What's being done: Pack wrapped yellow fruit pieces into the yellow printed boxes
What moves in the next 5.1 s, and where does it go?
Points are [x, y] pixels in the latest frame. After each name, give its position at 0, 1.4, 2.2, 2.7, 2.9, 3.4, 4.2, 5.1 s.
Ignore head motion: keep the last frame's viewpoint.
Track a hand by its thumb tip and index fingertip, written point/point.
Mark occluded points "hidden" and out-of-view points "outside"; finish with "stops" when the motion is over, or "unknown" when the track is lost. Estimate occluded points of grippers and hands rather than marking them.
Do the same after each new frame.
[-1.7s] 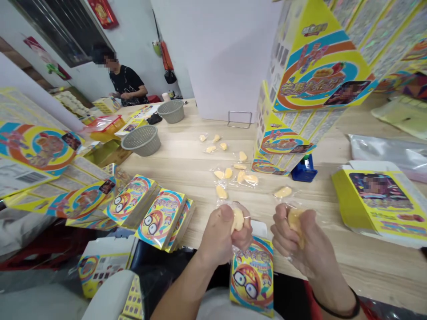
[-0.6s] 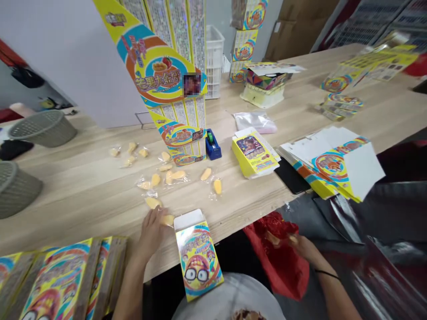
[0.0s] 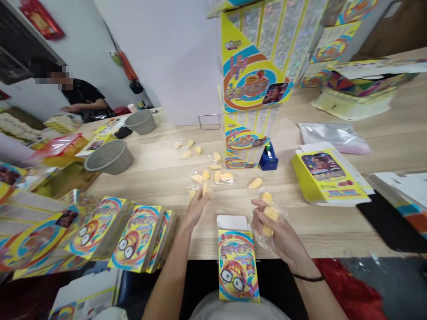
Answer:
yellow printed box: [238, 263] [238, 263] [238, 263] [238, 263] [238, 263] [238, 263] [232, 277] [234, 278]
wrapped yellow fruit piece: [205, 188] [195, 196] [194, 202] [200, 206] [211, 204] [230, 231] [219, 233] hidden
bunch of wrapped yellow fruit pieces: [270, 220] [233, 209] [226, 226] [226, 226] [226, 226] hidden hidden hidden
wrapped yellow fruit piece: [227, 177] [227, 177] [226, 178] [240, 192] [240, 193] [244, 201] [221, 223] [222, 222]
wrapped yellow fruit piece: [193, 192] [201, 197] hidden hidden hidden hidden hidden hidden
left hand: [210, 194]/[212, 189] [205, 196]/[198, 188] [186, 189]/[201, 193] [194, 193]/[208, 198] [208, 191]/[214, 198] [235, 223]/[235, 221] [207, 221]/[210, 225] [218, 236]/[215, 216]
right hand: [260, 212]/[254, 204] [231, 214]/[231, 211] [223, 193]/[225, 191] [230, 182]/[227, 189] [234, 187]/[232, 199] [235, 208]/[237, 201] [221, 225]/[224, 226] [225, 233]/[218, 230]

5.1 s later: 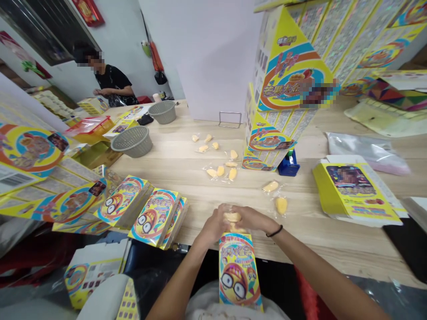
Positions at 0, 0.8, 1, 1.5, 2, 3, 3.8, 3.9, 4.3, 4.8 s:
yellow printed box: [240, 270] [241, 280] [241, 282] [238, 273] [240, 274] [245, 282] [250, 296] [251, 300] [246, 302] [249, 277]
left hand: [228, 228]/[227, 209] [240, 236]/[243, 235] [242, 240]/[236, 251] [235, 238]/[234, 236] [227, 235]/[226, 238] [238, 254]/[241, 237] [238, 265]/[239, 233] [238, 266]/[243, 240] [237, 266]/[238, 259] [237, 244]/[234, 246]
right hand: [236, 226]/[230, 222] [239, 230]/[237, 232] [241, 233]/[245, 237] [248, 241]/[245, 230] [252, 236]/[249, 225] [256, 241]/[251, 247] [247, 251]/[244, 252] [250, 256]/[246, 256] [260, 268]/[253, 264] [301, 169]/[296, 170]

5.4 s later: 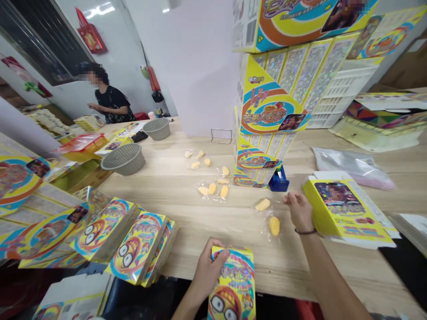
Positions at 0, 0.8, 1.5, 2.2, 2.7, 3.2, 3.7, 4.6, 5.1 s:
yellow printed box: [232, 284] outside outside [169, 285] [142, 239] [140, 237] [129, 238] [128, 231] [128, 231]
stack of yellow printed boxes: [140, 248] [140, 248] [140, 248] [140, 248] [140, 248] [151, 254] [148, 250] [155, 240] [155, 240]
wrapped yellow fruit piece: [207, 162] [207, 162] [207, 162] [207, 162] [207, 162] [207, 162] [207, 162] [207, 162] [213, 169]
left hand: [227, 250]/[222, 253] [213, 298]/[210, 280] outside/[182, 315] [105, 306]/[109, 277] [153, 278]/[122, 271] [148, 274]/[108, 281] [143, 272]/[107, 282] [176, 298]/[164, 285] [206, 153]/[197, 150]
right hand: [284, 192]/[283, 198] [269, 275]/[251, 244] outside [179, 233]/[183, 234] [141, 223]/[150, 219] [153, 219]/[153, 216] [153, 215]/[144, 221] [193, 225]/[192, 215] unknown

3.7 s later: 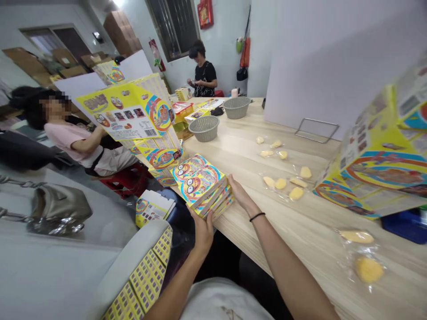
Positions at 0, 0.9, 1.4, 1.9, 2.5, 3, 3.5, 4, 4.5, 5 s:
yellow printed box: outside outside outside outside outside outside [340, 273] [306, 257] [289, 297] [284, 308]
wrapped yellow fruit piece: [368, 269] [368, 269] hidden hidden [391, 294] stops
wrapped yellow fruit piece: [269, 181] [269, 181] [269, 181] [268, 200] [268, 233] hidden hidden hidden [289, 221] [289, 221]
wrapped yellow fruit piece: [281, 184] [281, 184] [281, 184] [279, 186] [296, 246] [321, 241] stops
wrapped yellow fruit piece: [296, 193] [296, 193] [296, 193] [296, 193] [340, 261] [356, 263] stops
wrapped yellow fruit piece: [298, 182] [298, 182] [298, 182] [298, 182] [336, 245] [358, 248] stops
wrapped yellow fruit piece: [306, 172] [306, 172] [306, 172] [306, 176] [333, 227] [360, 230] stops
wrapped yellow fruit piece: [283, 155] [283, 155] [289, 164] [296, 175] [314, 225] [342, 223] stops
wrapped yellow fruit piece: [267, 153] [267, 153] [269, 148] hidden hidden [314, 216] stops
wrapped yellow fruit piece: [276, 144] [276, 144] [282, 145] [296, 167] [313, 206] [321, 200] stops
wrapped yellow fruit piece: [260, 140] [260, 140] [261, 137] [283, 157] [301, 189] [305, 191] stops
left hand: [211, 210]/[188, 202] [223, 244]/[215, 229] [292, 140]/[279, 134] [306, 166]/[300, 160] [319, 213]/[315, 194] [305, 243]/[296, 216] [399, 265]/[380, 246] [392, 304]/[370, 276] [332, 281]/[334, 268] [321, 274]/[310, 257]
right hand: [230, 174]/[218, 176] [263, 200]/[259, 192] unknown

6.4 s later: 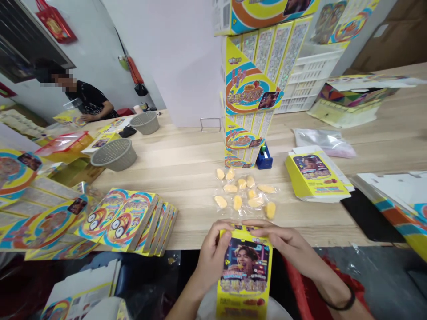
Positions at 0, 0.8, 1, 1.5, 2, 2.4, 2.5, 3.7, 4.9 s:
yellow printed box: [244, 271] [224, 230] [224, 229] [225, 256] [242, 247] [223, 225] stops
wrapped yellow fruit piece: [238, 203] [238, 203] [238, 203] [238, 203] [238, 203] [236, 199] [236, 198] [241, 191] [238, 220]
wrapped yellow fruit piece: [256, 203] [256, 203] [256, 203] [256, 203] [256, 203] hidden hidden hidden [246, 213]
wrapped yellow fruit piece: [220, 173] [220, 173] [220, 173] [220, 173] [220, 173] [220, 173] [220, 173] hidden [205, 181]
left hand: [227, 231]/[234, 230] [218, 210]/[213, 211] [216, 205]/[212, 206] [240, 231]/[239, 222] [243, 286]/[248, 288] [215, 197]/[219, 200] [216, 177]/[215, 178] [226, 185]/[223, 190] [204, 177]/[209, 178]
right hand: [266, 235]/[249, 237] [266, 160]/[265, 164] [268, 162]/[267, 168] [237, 234]/[221, 196] [251, 238]/[239, 222] [234, 199]/[229, 194] [230, 194]/[225, 185] [242, 180]/[237, 200] [239, 210]/[236, 205]

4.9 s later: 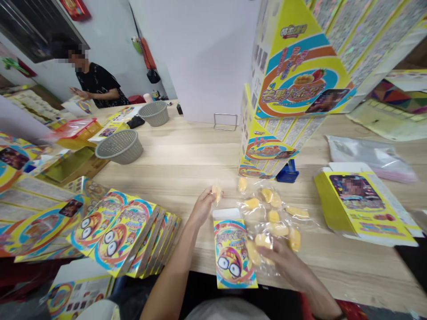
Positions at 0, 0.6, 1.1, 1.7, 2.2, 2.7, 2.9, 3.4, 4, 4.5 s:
wrapped yellow fruit piece: [254, 253] [276, 250] [291, 269] [322, 268] [345, 302] [348, 308] [350, 308] outside outside outside
wrapped yellow fruit piece: [264, 242] [295, 251] [309, 268] [337, 270] [369, 284] [373, 289] [374, 289] outside hidden outside
wrapped yellow fruit piece: [252, 204] [252, 204] [257, 204] [249, 207] [253, 246] [253, 250] [253, 268] [295, 252] hidden hidden
wrapped yellow fruit piece: [216, 193] [224, 221] [286, 253] [313, 251] [323, 269] [328, 273] [329, 274] outside outside outside
left hand: [216, 189]/[222, 190] [211, 214]/[240, 222] [266, 212]/[262, 200] [240, 192]/[268, 201] [217, 243]/[292, 219] [249, 262]/[288, 242] [236, 273]/[275, 293] [304, 249]/[317, 260] [347, 273]/[356, 277] [254, 184]/[252, 181]
right hand: [259, 244]/[253, 232] [290, 245]/[275, 233] [306, 258]/[290, 250] [345, 257]/[322, 244] [376, 283]/[356, 269] [374, 293]/[342, 275] [378, 291]/[356, 277] outside unknown

